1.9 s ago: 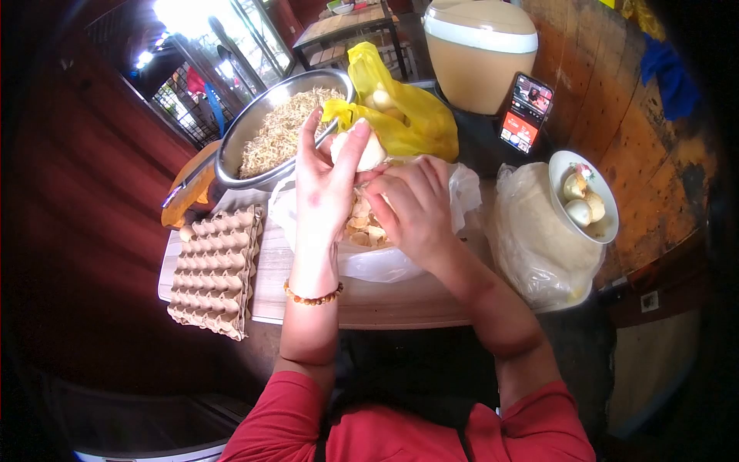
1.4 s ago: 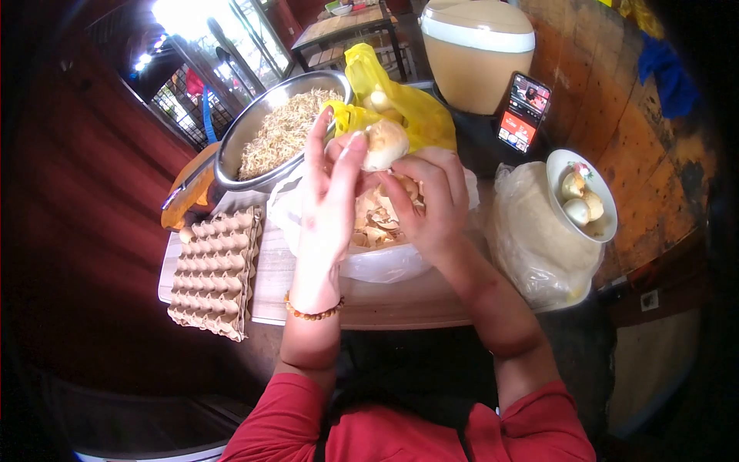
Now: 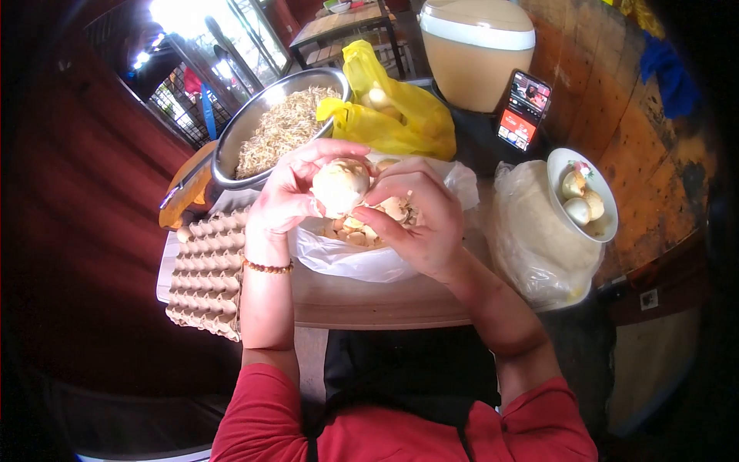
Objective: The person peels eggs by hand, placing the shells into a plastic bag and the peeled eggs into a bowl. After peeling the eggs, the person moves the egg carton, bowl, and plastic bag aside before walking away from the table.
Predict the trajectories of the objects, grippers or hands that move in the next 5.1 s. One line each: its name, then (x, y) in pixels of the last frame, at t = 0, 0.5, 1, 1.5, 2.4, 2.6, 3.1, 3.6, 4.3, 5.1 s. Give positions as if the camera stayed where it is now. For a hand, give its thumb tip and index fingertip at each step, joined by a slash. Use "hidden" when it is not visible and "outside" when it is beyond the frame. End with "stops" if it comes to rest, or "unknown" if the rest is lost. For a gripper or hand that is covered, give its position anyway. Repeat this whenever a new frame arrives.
peeled boiled egg with ragged surface: (341, 185) (340, 186) (352, 171) (370, 158) (367, 155) (370, 154) (368, 143) (372, 148) (364, 150) (360, 144)
left hand: (325, 215)/(361, 147) (321, 212)/(354, 148) (333, 131)/(367, 134) (346, 123)/(354, 102) (358, 161)/(336, 108) (361, 161)/(335, 108) (365, 155)/(332, 112) (373, 166)/(333, 116) (362, 168)/(326, 120) (355, 156)/(329, 119)
right hand: (357, 210)/(373, 192) (357, 210)/(375, 191) (359, 204)/(378, 185) (376, 184)/(394, 172) (384, 181)/(398, 176) (386, 184)/(398, 180) (376, 190)/(388, 182) (380, 175)/(401, 161) (374, 185)/(388, 176) (379, 182)/(393, 169)

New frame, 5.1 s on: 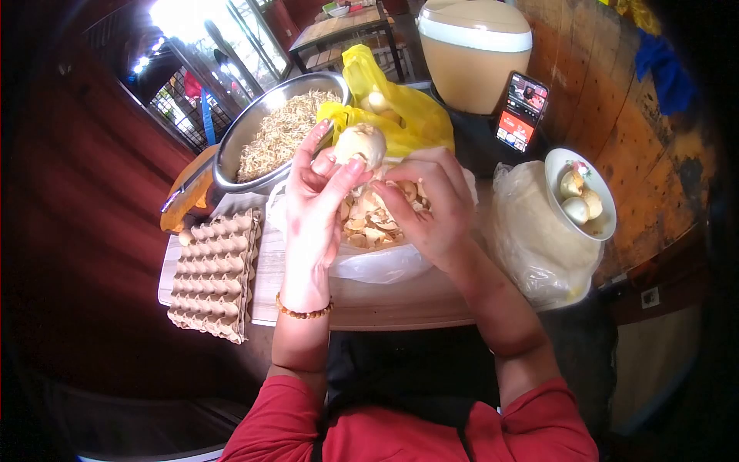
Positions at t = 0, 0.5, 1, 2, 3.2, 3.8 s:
peeled boiled egg with ragged surface: (360, 147) (358, 154) (365, 165) (361, 168) (371, 164) (367, 169)
left hand: (355, 158)/(329, 123) (344, 161)/(338, 135) (360, 182)/(331, 136) (356, 179)/(319, 128) (360, 175)/(338, 137) (356, 181)/(332, 135)
right hand: (379, 184)/(392, 171) (375, 183)/(387, 169) (372, 196)/(381, 185) (375, 198)/(381, 186) (378, 192)/(396, 179) (371, 202)/(381, 189)

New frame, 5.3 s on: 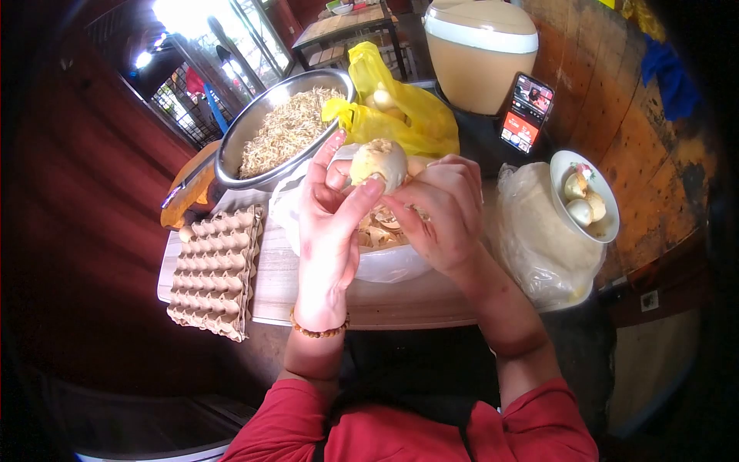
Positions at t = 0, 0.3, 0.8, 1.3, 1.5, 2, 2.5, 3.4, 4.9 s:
peeled boiled egg with ragged surface: (379, 165) (375, 165) (375, 168) (369, 164) (369, 165) (363, 159) (373, 161) (380, 165) (357, 155)
left hand: (373, 179)/(344, 132) (361, 176)/(345, 132) (362, 180)/(341, 135) (335, 172)/(356, 141) (339, 173)/(353, 139) (325, 163)/(360, 142) (338, 170)/(359, 144) (364, 178)/(348, 135) (334, 159)/(347, 141)
right hand: (387, 193)/(400, 185) (383, 196)/(396, 190) (385, 195)/(396, 188) (386, 192)/(400, 177) (384, 195)/(400, 178) (386, 195)/(398, 187) (387, 195)/(398, 176) (388, 196)/(395, 188) (381, 187)/(388, 176)

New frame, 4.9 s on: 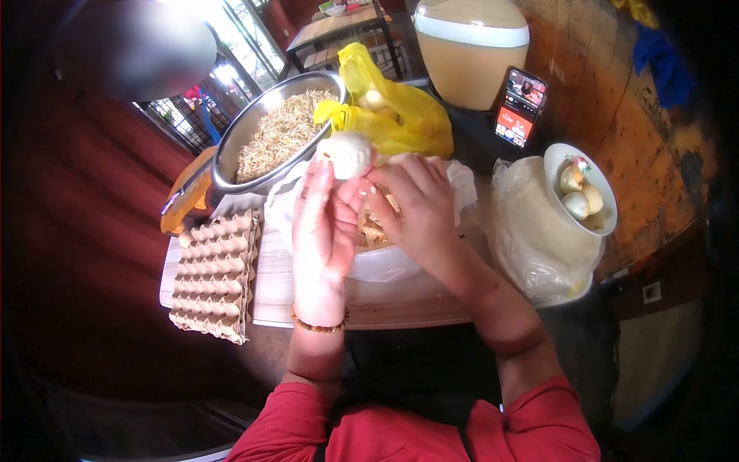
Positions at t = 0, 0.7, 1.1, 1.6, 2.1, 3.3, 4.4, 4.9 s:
peeled boiled egg with ragged surface: (345, 156) (558, 145) (577, 173) (563, 180) stops
brown-shelled boiled egg: (185, 239) (185, 239) (185, 239) (185, 239) (185, 239) (185, 239) hidden (162, 218)
left hand: (322, 161)/(336, 143) (567, 159)/(531, 96) (573, 191)/(580, 123) (548, 180)/(533, 96) (434, 295)/(439, 277) (272, 192)/(305, 176) (188, 233)/(184, 228) (167, 218)/(153, 206)
right hand: (370, 187)/(377, 176) (364, 194)/(371, 175) (374, 187)/(382, 176) (373, 175)/(379, 161) (391, 161)/(394, 142) (369, 203)/(334, 181) (367, 192)/(358, 177) (369, 193)/(369, 180)

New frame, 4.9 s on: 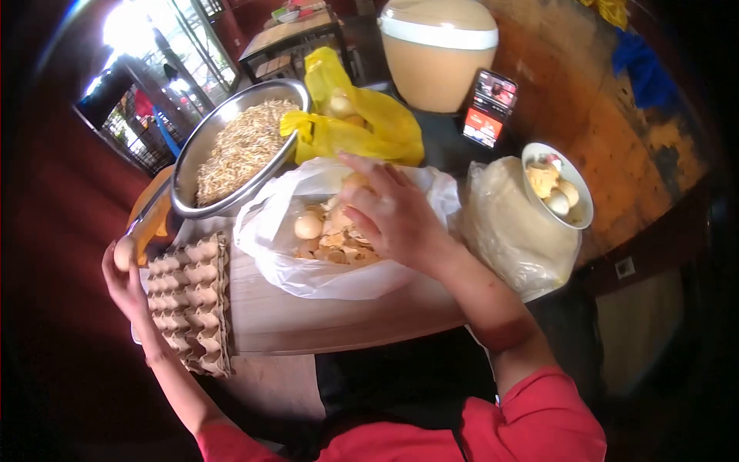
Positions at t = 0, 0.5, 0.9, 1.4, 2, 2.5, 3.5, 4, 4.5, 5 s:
brown-shelled boiled egg: (125, 253) (225, 298) (344, 204) (330, 211) (321, 215) (322, 207) (324, 200) (337, 207) (333, 208) (333, 202)
left hand: (130, 252)/(113, 240) (243, 300)/(214, 279) (331, 206)/(323, 177) (315, 199)/(338, 202) (318, 199)/(332, 201) (307, 196)/(325, 193) (294, 197)/(318, 183) (320, 202)/(335, 188) (309, 197)/(333, 193) (319, 205)/(330, 188)
right hand: (352, 210)/(351, 197) (330, 250)/(321, 227) (334, 238)/(334, 167) (333, 233)/(322, 177) (333, 219)/(318, 183) (340, 202)/(337, 185) (345, 194)/(341, 190) (348, 195)/(347, 184) (354, 188)/(355, 185) (351, 194)/(351, 183)

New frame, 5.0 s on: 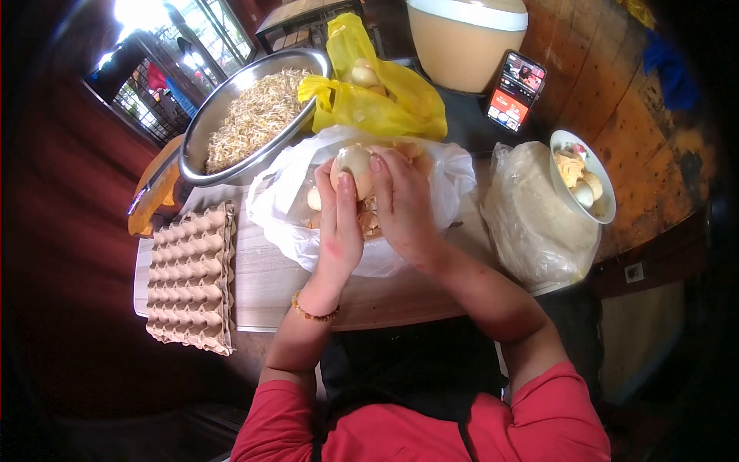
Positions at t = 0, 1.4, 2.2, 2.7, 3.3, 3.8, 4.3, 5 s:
brown-shelled boiled egg: (352, 171) (357, 182) (346, 180) (350, 180) (353, 165) (352, 162) (349, 162) (330, 155)
left hand: (337, 171)/(349, 155) (361, 178)/(354, 162) (306, 157)/(341, 150) (311, 156)/(344, 157) (357, 171)/(355, 159) (349, 165)/(346, 156) (358, 172)/(338, 153) (308, 159)/(327, 148)
right hand: (373, 162)/(373, 151) (371, 156)/(372, 153) (357, 167)/(363, 158) (372, 158)/(367, 153) (384, 144)/(380, 145) (391, 140)/(387, 141) (382, 153)/(382, 141) (385, 146)/(385, 139)

